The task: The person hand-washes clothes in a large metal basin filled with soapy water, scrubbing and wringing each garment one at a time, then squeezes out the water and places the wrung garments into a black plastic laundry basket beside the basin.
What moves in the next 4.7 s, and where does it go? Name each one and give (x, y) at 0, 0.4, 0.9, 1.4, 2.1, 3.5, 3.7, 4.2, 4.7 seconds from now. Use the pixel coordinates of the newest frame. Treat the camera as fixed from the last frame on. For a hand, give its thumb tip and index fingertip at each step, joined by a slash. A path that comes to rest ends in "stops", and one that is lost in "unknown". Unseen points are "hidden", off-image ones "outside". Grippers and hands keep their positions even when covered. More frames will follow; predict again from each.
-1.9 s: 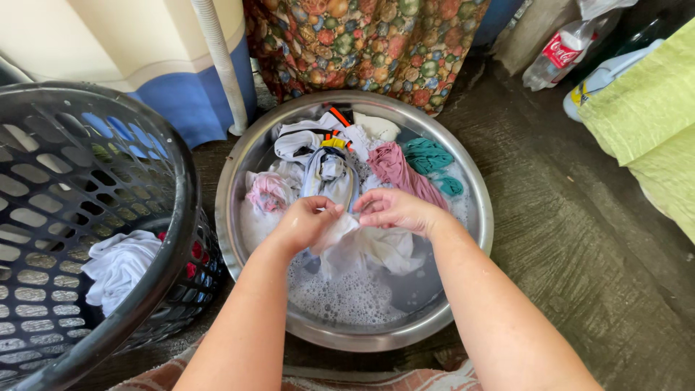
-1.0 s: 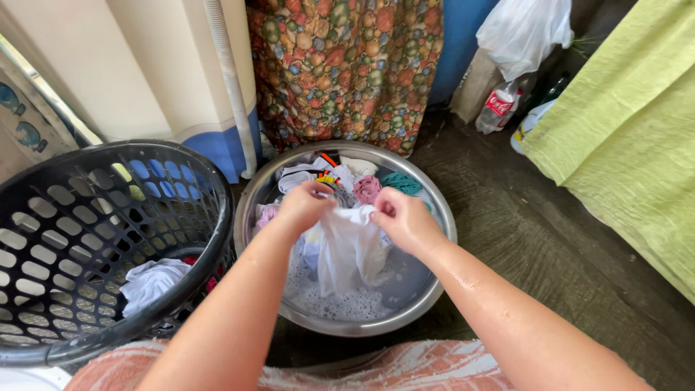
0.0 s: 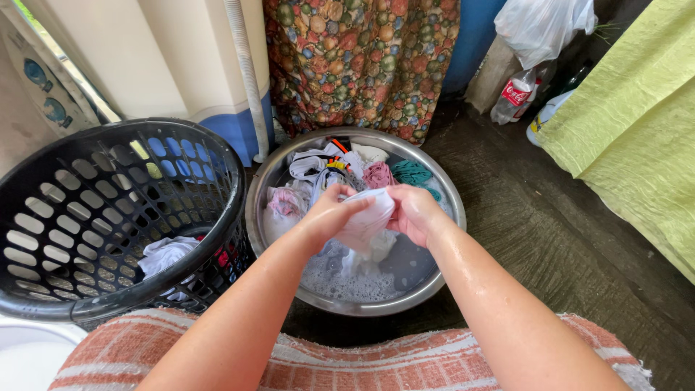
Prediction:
thin white garment: (367, 226) (358, 221) (377, 226) (365, 203) (341, 207) (353, 286) (358, 263) (378, 197) (355, 226)
left hand: (363, 202)/(353, 200) (360, 158)/(373, 164) (353, 213)/(347, 192) (357, 148)/(363, 159) (281, 142)/(290, 153) (324, 290)/(328, 282) (294, 256)/(300, 246) (240, 137)/(255, 133) (382, 197)/(381, 182)
right hand: (387, 186)/(381, 186) (358, 207)/(363, 208) (400, 190)/(402, 183) (384, 219)/(386, 214) (435, 208)/(428, 211) (378, 292)/(371, 281) (427, 260)/(418, 253) (517, 174)/(509, 161) (366, 190)/(369, 158)

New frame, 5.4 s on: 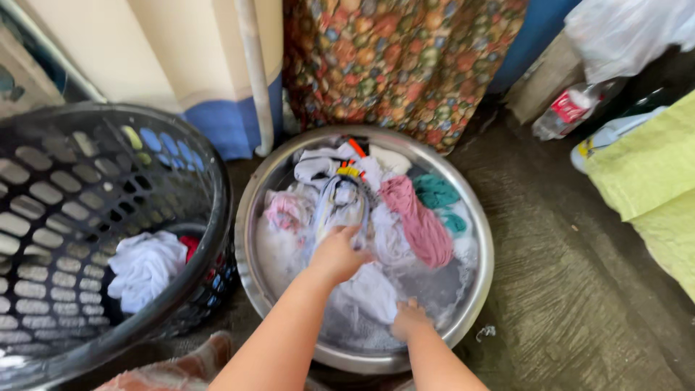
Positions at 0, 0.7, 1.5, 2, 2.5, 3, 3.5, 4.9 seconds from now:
thin white garment: (369, 291) (393, 197) (367, 220) (383, 206) (348, 283) (215, 171) (128, 257) (128, 257)
salmon-pink garment: (361, 269) (361, 269) (361, 269) (361, 269) (361, 269) (361, 269) (355, 279) (325, 274)
left hand: (368, 259)/(360, 228) (375, 209)/(337, 186) (340, 184)/(375, 191) (407, 252)/(410, 250) (381, 312)/(390, 297) (311, 290)/(308, 275) (323, 283)/(320, 281) (320, 268)/(298, 283)
right hand: (393, 328)/(398, 309) (440, 180)/(421, 175) (361, 226)/(360, 213) (355, 181)/(360, 200) (326, 277)/(327, 279) (259, 112)/(258, 117) (355, 303)/(363, 281) (360, 299)/(362, 295)

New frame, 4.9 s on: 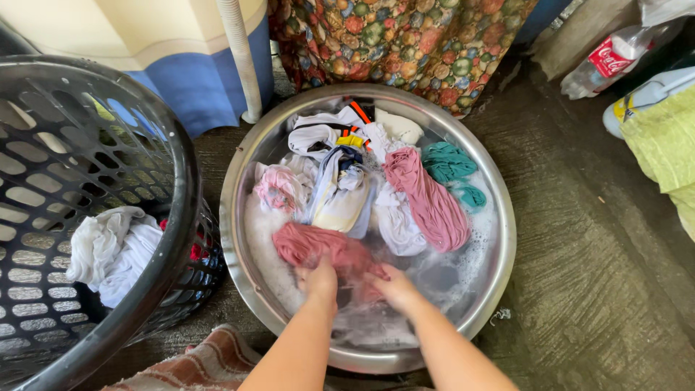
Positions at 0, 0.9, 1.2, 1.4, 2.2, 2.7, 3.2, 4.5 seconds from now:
salmon-pink garment: (331, 253) (365, 250) (374, 268) (361, 277) (341, 256) (369, 283) (366, 304) (395, 285)
left hand: (326, 248)/(302, 263) (363, 238)/(368, 246) (360, 235)/(378, 250) (357, 256)/(362, 279) (350, 235)/(364, 245) (363, 234)/(362, 253) (343, 259)/(337, 256) (356, 248)/(337, 242)
right hand: (370, 278)/(372, 272) (363, 237)/(363, 236) (402, 239)/(410, 256) (388, 274)/(415, 269) (351, 251)/(351, 248) (381, 278)/(377, 287) (390, 286)/(396, 267) (438, 263)/(454, 251)

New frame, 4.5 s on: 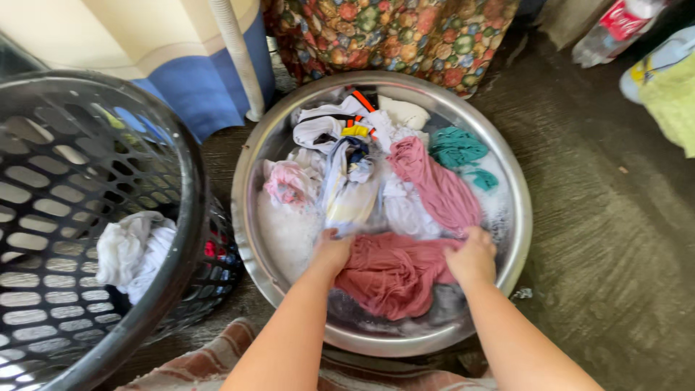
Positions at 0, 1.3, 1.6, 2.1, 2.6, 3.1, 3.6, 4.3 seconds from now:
salmon-pink garment: (393, 272) (366, 229) (382, 247) (375, 215) (355, 223) (360, 225) (379, 264) (364, 279)
left hand: (351, 237)/(333, 232) (370, 207)/(379, 205) (358, 199)/(356, 205) (347, 240)/(326, 242) (314, 222)/(317, 227) (348, 210)/(346, 201) (376, 236)/(374, 239) (336, 209)/(340, 219)
right hand: (436, 247)/(452, 234) (363, 207)/(362, 202) (438, 238)/(441, 236) (426, 261)/(430, 261) (410, 247)/(418, 244) (353, 219)/(364, 210) (418, 264)/(414, 260) (383, 242)/(382, 246)

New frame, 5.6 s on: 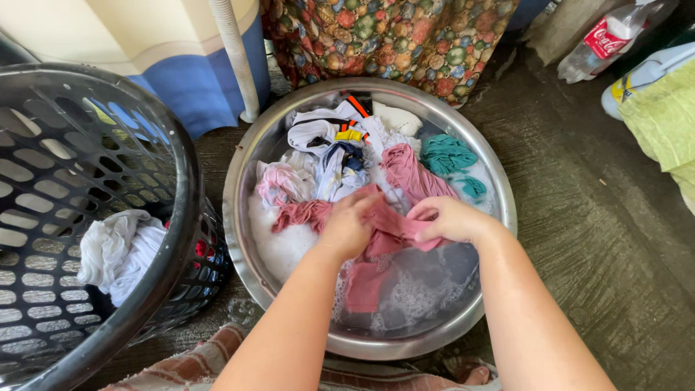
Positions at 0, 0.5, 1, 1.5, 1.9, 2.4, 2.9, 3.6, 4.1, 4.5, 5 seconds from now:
salmon-pink garment: (375, 234) (386, 243) (370, 249) (356, 275) (385, 248) (396, 220) (369, 276) (399, 161) (406, 182) (411, 176) (404, 184)
left hand: (375, 222)/(381, 198) (376, 206)/(372, 209) (336, 268)/(341, 263) (332, 307)/(330, 281) (337, 211)/(337, 205) (443, 156)/(395, 25) (368, 229)/(361, 199) (362, 175)/(319, 144) (376, 222)/(363, 166) (379, 137)/(376, 135) (415, 196)/(424, 195)
right hand: (419, 235)/(407, 218) (422, 231)/(416, 239) (436, 237)/(438, 220) (401, 310)/(395, 284) (455, 219)/(436, 210) (369, 276)/(354, 232) (385, 294)/(392, 265) (478, 130)/(420, 116) (461, 153)/(437, 138) (478, 145)/(428, 133) (392, 168)/(364, 166)

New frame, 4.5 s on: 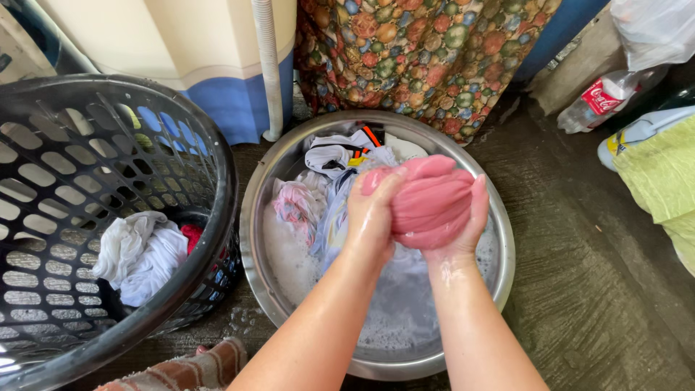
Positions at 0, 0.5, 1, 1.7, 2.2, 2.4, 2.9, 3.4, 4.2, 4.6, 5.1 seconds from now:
salmon-pink garment: (426, 202) (418, 208) (386, 192) (384, 189) (415, 174) (417, 188) (402, 212) (211, 95) (161, 220) stops
pale blue garment with navy and cream patches: (336, 215) (336, 215) (336, 215) (336, 215) (336, 215) (336, 215) (336, 215) (336, 215) (346, 241) (348, 234) (362, 219)
left hand: (401, 167)/(397, 165) (429, 219)/(437, 219) (374, 137)/(390, 146) (379, 154)/(375, 126) (385, 147)/(381, 121) (415, 167)/(416, 139) (409, 222)/(420, 218) (160, 69)/(137, 52) (334, 253)/(321, 246) (335, 249)/(336, 257) (372, 220)/(373, 218)
right hand: (484, 181)/(442, 167) (408, 195)/(383, 191) (363, 234)/(424, 156) (371, 229)/(378, 197) (485, 170)/(448, 140) (466, 156)/(420, 144) (413, 165)/(383, 169) (414, 228)/(406, 230) (355, 305)/(353, 313) (371, 254)/(362, 254) (373, 216)/(383, 224)

